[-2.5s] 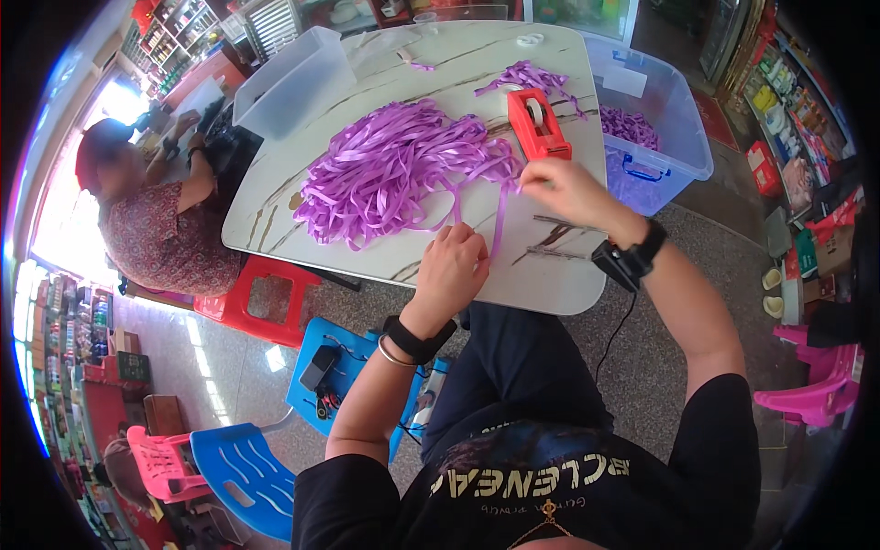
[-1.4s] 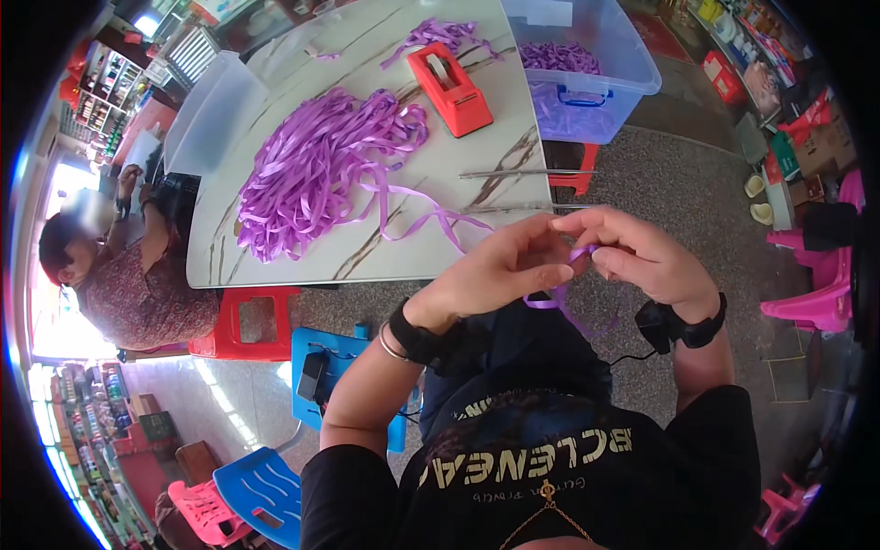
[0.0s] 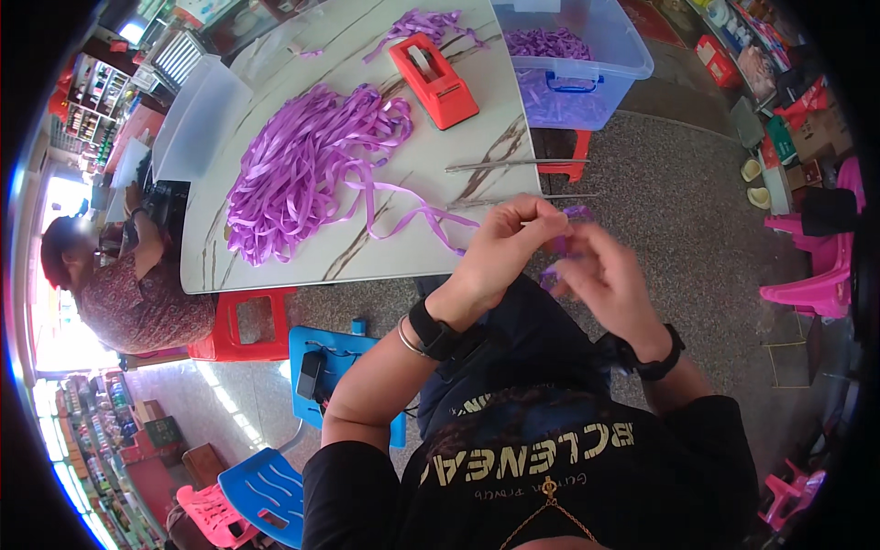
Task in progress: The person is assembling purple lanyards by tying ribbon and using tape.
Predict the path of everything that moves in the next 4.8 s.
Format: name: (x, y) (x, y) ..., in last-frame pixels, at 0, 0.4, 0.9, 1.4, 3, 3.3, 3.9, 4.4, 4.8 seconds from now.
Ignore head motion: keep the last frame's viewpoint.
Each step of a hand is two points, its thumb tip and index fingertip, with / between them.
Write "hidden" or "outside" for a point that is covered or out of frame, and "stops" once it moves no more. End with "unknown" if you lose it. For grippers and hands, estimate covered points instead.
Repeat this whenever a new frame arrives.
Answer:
purple ribbon lanyard: (561, 245) (502, 261) (503, 285) (523, 279) (493, 303) (514, 301) (597, 260) (608, 184) (561, 185)
left hand: (558, 218)/(563, 227) (419, 184)/(439, 196) (384, 262)/(395, 283) (425, 309)/(431, 315) (452, 303)/(469, 290) (499, 293)/(494, 295) (613, 217)/(612, 239) (548, 143)/(544, 145) (560, 153)/(556, 150)
right hand: (568, 257)/(560, 255) (566, 343)/(561, 341) (606, 302)/(603, 293) (606, 267)/(609, 217) (505, 287)/(501, 313) (524, 296)/(528, 300) (642, 248)/(641, 263) (608, 170)/(600, 173) (567, 182)/(559, 184)

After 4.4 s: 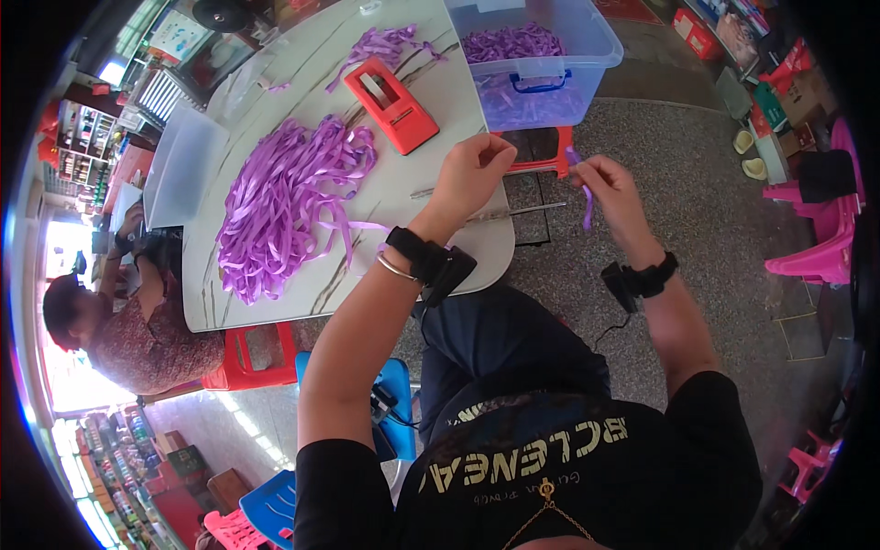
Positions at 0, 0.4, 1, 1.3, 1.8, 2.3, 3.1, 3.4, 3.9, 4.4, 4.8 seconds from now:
purple ribbon lanyard: (582, 186) (532, 193) (532, 213) (543, 270) (553, 282) (562, 289) (570, 290) (561, 123) (530, 158) (541, 231) (546, 184)
left hand: (512, 153)/(510, 155) (526, 161)/(524, 158) (533, 167)/(523, 166) (532, 160)/(521, 160) (532, 158)/(523, 160) (534, 156)/(519, 155) (533, 159)/(514, 159) (530, 171)/(520, 172) (514, 151)/(508, 156) (529, 169)/(524, 172) (520, 160)/(515, 169)
right hand: (580, 172)/(573, 175) (540, 189)/(532, 191) (550, 261)/(547, 260) (563, 369)/(564, 368) (562, 402)/(559, 391) (574, 414)/(564, 411) (590, 423)/(578, 408) (600, 33)/(548, 26) (502, 89)/(496, 96) (559, 299)/(548, 303) (576, 152)/(549, 156)

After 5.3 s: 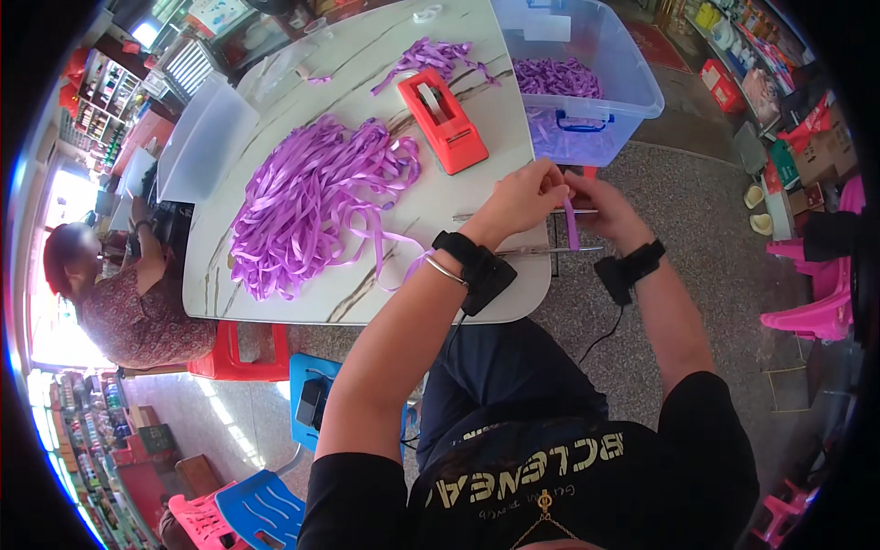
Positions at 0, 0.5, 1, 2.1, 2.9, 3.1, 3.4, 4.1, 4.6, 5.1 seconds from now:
purple ribbon lanyard: (571, 225) (570, 227) (575, 230) (572, 239) (570, 244) (573, 253) (573, 260) (571, 239) (574, 245) (572, 236)
left hand: (563, 190)/(554, 192) (571, 211)/(559, 209) (576, 204)/(578, 207) (562, 273)/(556, 274) (565, 275)/(563, 269) (563, 276)/(563, 269) (564, 276)/(566, 269) (562, 273)/(559, 273) (561, 273)/(556, 275) (559, 274)/(552, 277)
right hand: (570, 175)/(555, 184) (575, 248)/(573, 250) (571, 247)/(568, 253) (499, 111)/(497, 118) (460, 130)/(463, 135) (463, 151)/(472, 158) (463, 146)/(475, 156) (527, 201)/(543, 209) (573, 228)/(584, 229) (577, 219)/(592, 198)

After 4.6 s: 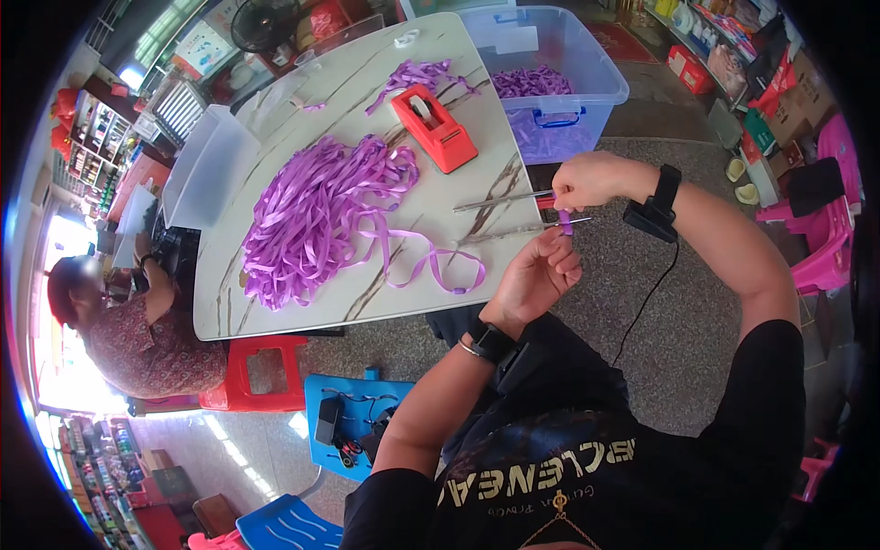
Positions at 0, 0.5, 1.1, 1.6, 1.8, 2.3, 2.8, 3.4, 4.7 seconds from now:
right hand: (562, 207)/(573, 208) (565, 201)/(576, 181) (550, 211)/(535, 207) (555, 209)/(551, 216) (562, 207)/(562, 214) (575, 193)/(569, 210) (552, 218)/(550, 224) (564, 198)/(556, 213) (561, 211)/(551, 214)

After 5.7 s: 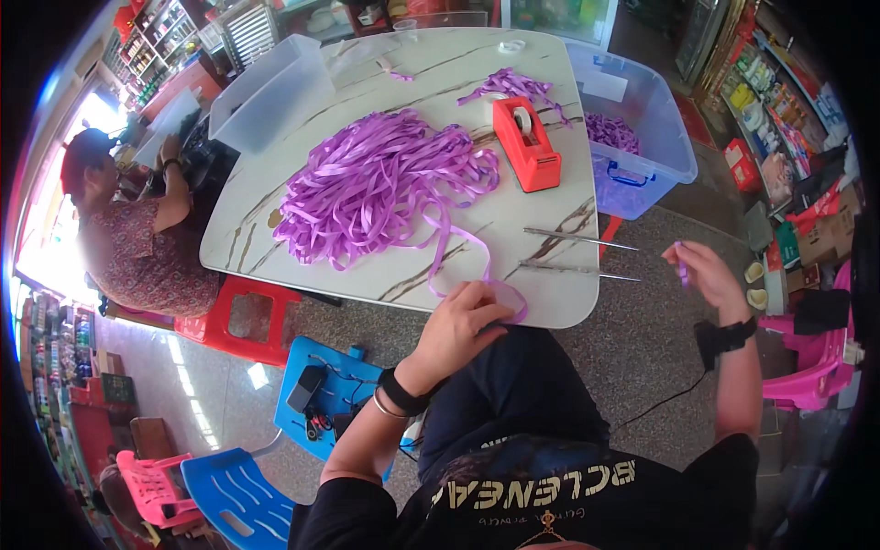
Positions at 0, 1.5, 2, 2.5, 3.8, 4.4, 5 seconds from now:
purple ribbon lanyard: (465, 264) (644, 379) (638, 379) (637, 363) (629, 330) (629, 347) (626, 361)
left hand: (501, 335)/(509, 311) (613, 368)/(618, 362) (611, 368)/(623, 343) (610, 355)/(624, 347) (612, 279)/(621, 304) (545, 358)/(544, 373) (604, 350)/(599, 363)
right hand: (677, 242)/(669, 254) (666, 362)/(654, 349) (655, 344)/(652, 345) (653, 328)/(650, 329) (614, 400)/(612, 395) (678, 332)/(678, 323) (637, 351)/(630, 339)

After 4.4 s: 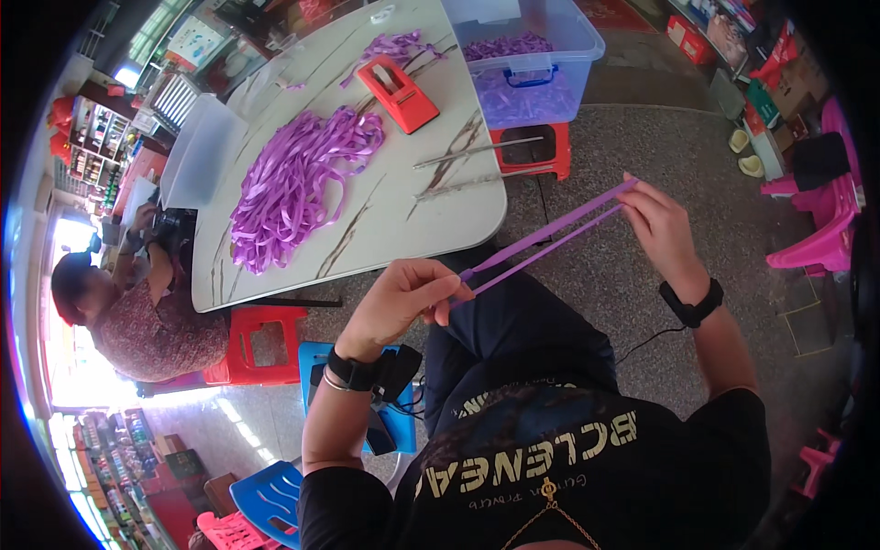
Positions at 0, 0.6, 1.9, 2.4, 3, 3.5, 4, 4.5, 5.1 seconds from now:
purple ribbon lanyard: (546, 238) (535, 258) (527, 161) (528, 180) (547, 240) (554, 246) (554, 106) (517, 135) (539, 209)
left hand: (454, 278)/(464, 294) (520, 250)/(522, 266) (509, 139)/(510, 136) (524, 143)/(515, 144) (523, 138)/(514, 138) (523, 137)/(514, 138) (524, 144)/(514, 147) (500, 132)/(502, 137) (519, 148)/(514, 149)
right hand: (628, 208)/(625, 198) (564, 240)/(554, 230) (538, 160)/(528, 164) (533, 173)/(524, 170) (573, 354)/(568, 349) (581, 376)/(568, 364) (585, 22)/(540, 11) (497, 66)/(483, 71) (565, 290)/(556, 280)

